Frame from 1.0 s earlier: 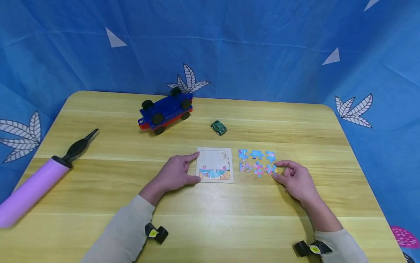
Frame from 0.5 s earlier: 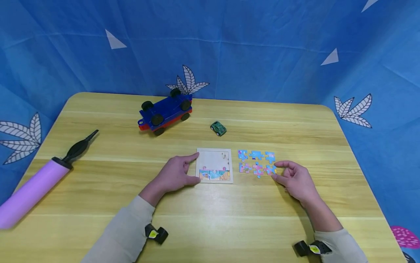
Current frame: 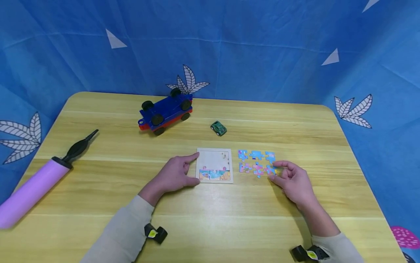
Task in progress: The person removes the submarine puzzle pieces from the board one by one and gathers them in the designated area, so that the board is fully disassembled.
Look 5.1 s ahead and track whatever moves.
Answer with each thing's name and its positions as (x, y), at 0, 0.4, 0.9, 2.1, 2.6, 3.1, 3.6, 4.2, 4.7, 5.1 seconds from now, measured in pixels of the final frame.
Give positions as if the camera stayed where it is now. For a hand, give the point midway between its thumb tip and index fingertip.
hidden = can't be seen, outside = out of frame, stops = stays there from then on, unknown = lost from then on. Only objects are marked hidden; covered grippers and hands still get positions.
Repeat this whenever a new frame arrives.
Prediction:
right hand: (271, 170) (253, 171) (228, 170) (209, 171) (210, 171) (208, 173) (207, 174) (206, 175) (207, 173) (208, 171)

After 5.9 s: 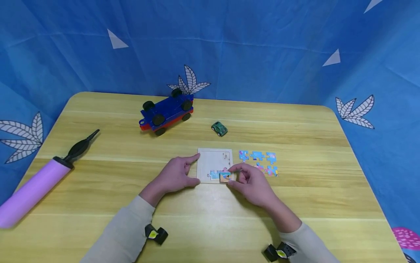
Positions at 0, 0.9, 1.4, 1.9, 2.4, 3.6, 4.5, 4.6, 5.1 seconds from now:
orange and blue corner puzzle piece: (225, 177) (244, 183) stops
right hand: (229, 177) (248, 185) (250, 186) (250, 186) (244, 182) (221, 174) stops

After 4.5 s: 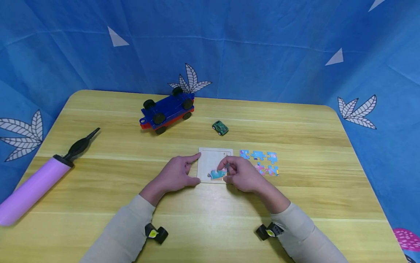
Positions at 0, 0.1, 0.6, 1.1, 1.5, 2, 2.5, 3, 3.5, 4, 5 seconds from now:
light blue edge puzzle piece: (216, 175) (216, 175) (215, 175) (214, 171) (214, 170) (213, 173) (214, 170) (215, 170) (231, 173) (247, 177) (262, 185)
right hand: (222, 174) (222, 175) (220, 174) (218, 170) (218, 172) (218, 173) (217, 171) (219, 171) (234, 174) (251, 179) (264, 187)

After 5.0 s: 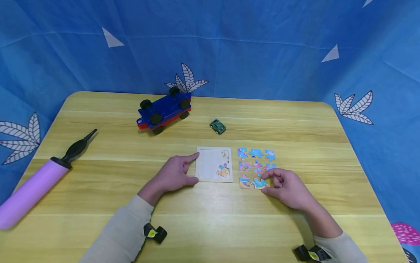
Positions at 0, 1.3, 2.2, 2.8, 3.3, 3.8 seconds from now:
orange corner puzzle piece with pink tab: (223, 171) (223, 171) (220, 171) (231, 172) (246, 176) (261, 179)
right hand: (262, 185) (232, 174) (222, 171) (234, 172) (250, 176) (263, 180)

